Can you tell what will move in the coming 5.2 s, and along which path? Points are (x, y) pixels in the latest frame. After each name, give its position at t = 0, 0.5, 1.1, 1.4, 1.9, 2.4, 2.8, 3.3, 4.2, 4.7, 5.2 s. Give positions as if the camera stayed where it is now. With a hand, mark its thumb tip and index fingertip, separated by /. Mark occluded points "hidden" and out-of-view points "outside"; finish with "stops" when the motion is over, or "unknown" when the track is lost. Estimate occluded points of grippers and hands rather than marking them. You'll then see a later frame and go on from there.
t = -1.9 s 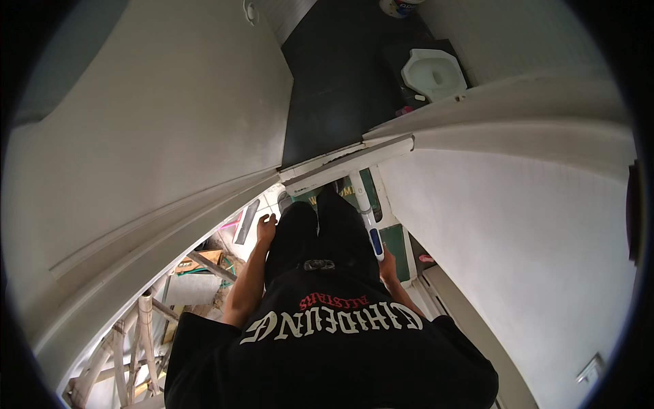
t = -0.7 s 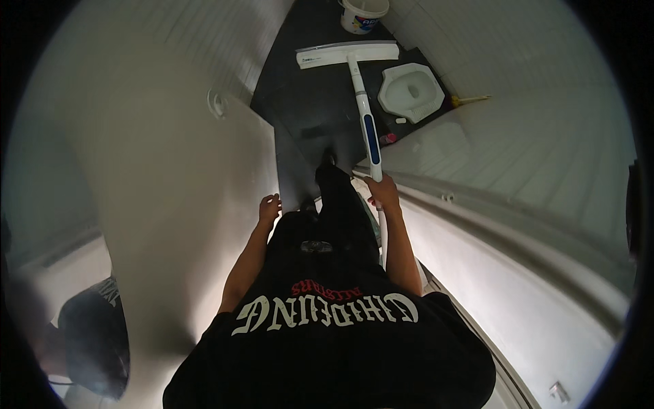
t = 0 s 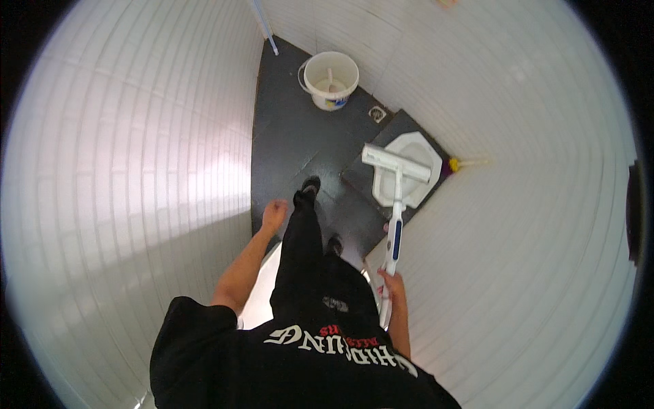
white long-handled spray squeegee: (395, 233) (401, 216) (381, 187) (374, 186) (378, 185) (390, 195) (384, 211) (422, 220) (434, 290) (434, 343) (433, 378)
pale pink water dipper: (331, 88) (331, 88) (324, 100) (313, 100) (330, 83) (338, 67) (357, 106) (371, 135) (375, 193) (372, 259) (364, 312)
left hand: (280, 199)/(279, 201) (329, 82)/(329, 82) (315, 83)/(323, 81) (307, 89)/(311, 84) (321, 77)/(314, 81) (324, 69)/(322, 79) (356, 130)/(353, 138) (380, 166)/(379, 170) (382, 219)/(372, 221) (387, 274)/(377, 278) (371, 325)/(362, 328)
right hand: (375, 267)/(378, 272) (376, 248)/(376, 250) (360, 205)/(360, 208) (354, 202)/(353, 203) (357, 203)/(354, 204) (381, 215)/(377, 225) (383, 239)/(383, 240) (412, 257)/(414, 254) (419, 326)/(419, 320) (433, 364)/(434, 353) (428, 391)/(436, 381)

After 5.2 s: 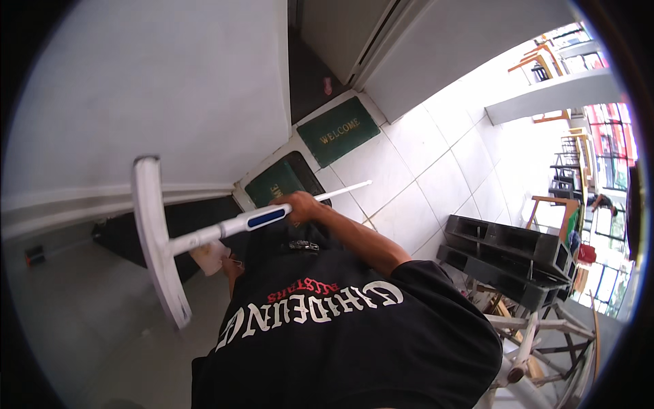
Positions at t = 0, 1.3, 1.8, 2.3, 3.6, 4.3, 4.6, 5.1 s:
white long-handled spray squeegee: (257, 219) (407, 122) (405, 93) (402, 95) (383, 96) (372, 84) (368, 84) (365, 83)
pale pink water dipper: (209, 257) (267, 190) (308, 167) (331, 109) (322, 91) (349, 81) (348, 77) (339, 80)
left hand: (220, 253)/(230, 254) (276, 205)/(277, 213) (322, 175)/(324, 185) (338, 111)/(339, 131) (336, 103)/(335, 111) (349, 95)/(345, 99) (349, 92)/(345, 95) (339, 93)/(335, 97)
right hand: (286, 216)/(273, 207) (401, 146)/(398, 135) (413, 113)/(407, 109) (414, 110)/(413, 110) (384, 115)/(387, 120) (377, 95)/(380, 104) (374, 93)/(375, 101) (373, 95)/(373, 87)

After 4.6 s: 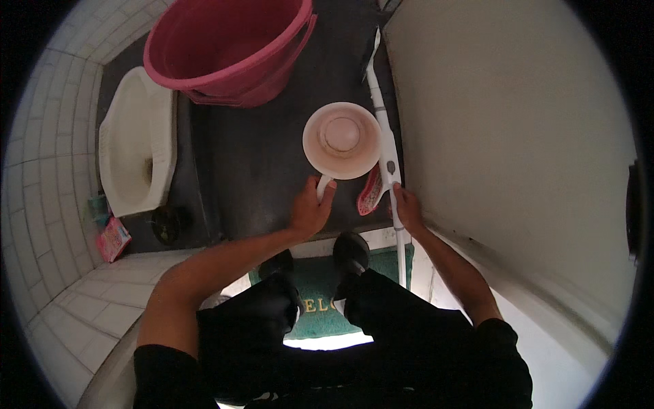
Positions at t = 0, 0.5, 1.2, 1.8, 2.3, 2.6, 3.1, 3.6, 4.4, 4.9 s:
pale pink water dipper: (342, 140) (323, 139) (353, 129) outside outside (224, 58) (255, 78) (252, 88) (266, 14) (354, 118)
large pink bucket: (230, 46) (230, 46) (230, 46) (226, 52) (236, 56) (233, 61) (245, 61) (252, 62) (233, 60) (233, 49)
left hand: (332, 183)/(324, 186) (313, 175)/(304, 178) (333, 175)/(329, 165) (190, 59)/(165, 92) (214, 99)/(216, 100) (214, 118)/(214, 115) (218, 124)/(218, 118) (216, 124)/(216, 120) (208, 87)/(211, 91) (188, 80)/(197, 81)
right hand: (396, 184)/(392, 200) (392, 186)/(396, 168) (336, 165)/(326, 174) outside/(287, 17) (269, 26)/(275, 32) (242, 73)/(248, 70) (256, 103)/(259, 98) (257, 101)/(260, 94) (317, 12)/(331, 51) (380, 153)/(382, 169)

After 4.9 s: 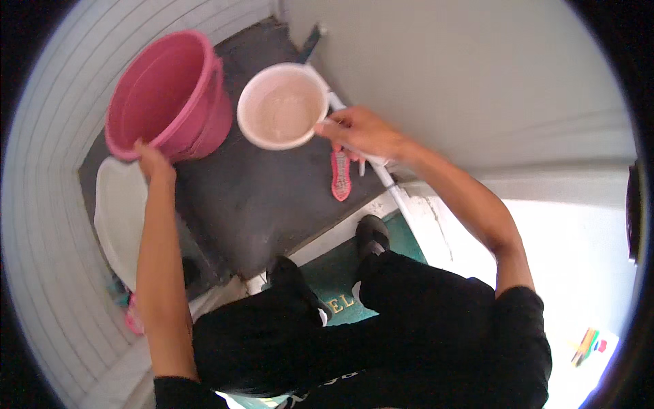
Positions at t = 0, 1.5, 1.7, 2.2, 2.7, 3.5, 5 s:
white long-handled spray squeegee: (338, 106) (320, 166) (319, 167) (314, 163) (315, 164) (304, 151) (310, 158)
pale pink water dipper: (283, 106) (344, 108) (334, 110) (328, 117) stops
left hand: (141, 143)/(152, 140) (296, 151)/(299, 153) (299, 154)/(299, 154) (306, 154)/(284, 134) (306, 161)/(311, 155) (316, 176)/(315, 171) (296, 158)/(292, 159)
right hand: (321, 126)/(336, 142) (361, 137)/(364, 155) (345, 132)/(350, 148) (343, 137)/(349, 148) (332, 188)/(337, 179) (336, 192)/(338, 182) (342, 145)/(347, 156)

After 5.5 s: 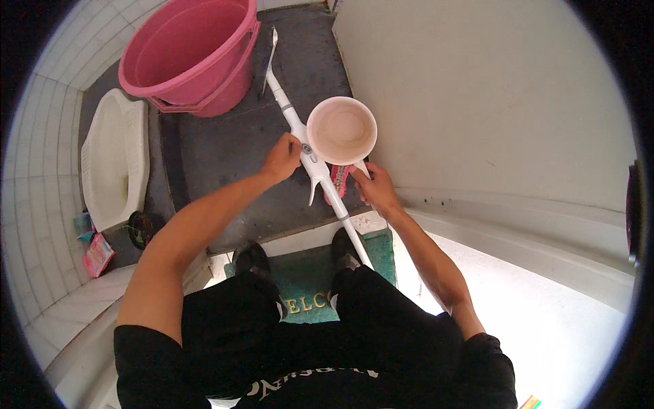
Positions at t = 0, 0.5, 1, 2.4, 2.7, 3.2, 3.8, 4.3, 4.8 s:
right hand: (352, 169)/(354, 176) (353, 179)/(359, 180) stops

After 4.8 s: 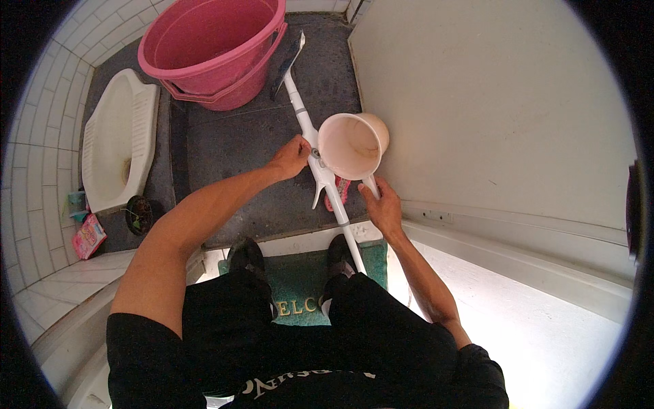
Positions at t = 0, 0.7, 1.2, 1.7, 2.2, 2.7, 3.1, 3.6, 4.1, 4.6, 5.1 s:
pale pink water dipper: (353, 146) (351, 145) (353, 132) (345, 127) stops
right hand: (362, 186)/(370, 181) (362, 185)/(370, 179) (361, 171)/(362, 179) (351, 157)/(349, 167) (309, 207)/(339, 178) (315, 209)/(334, 178) (314, 208)/(336, 177) (317, 208)/(333, 184) (306, 210)/(334, 180) (321, 207)/(335, 181) (308, 209)/(336, 182)

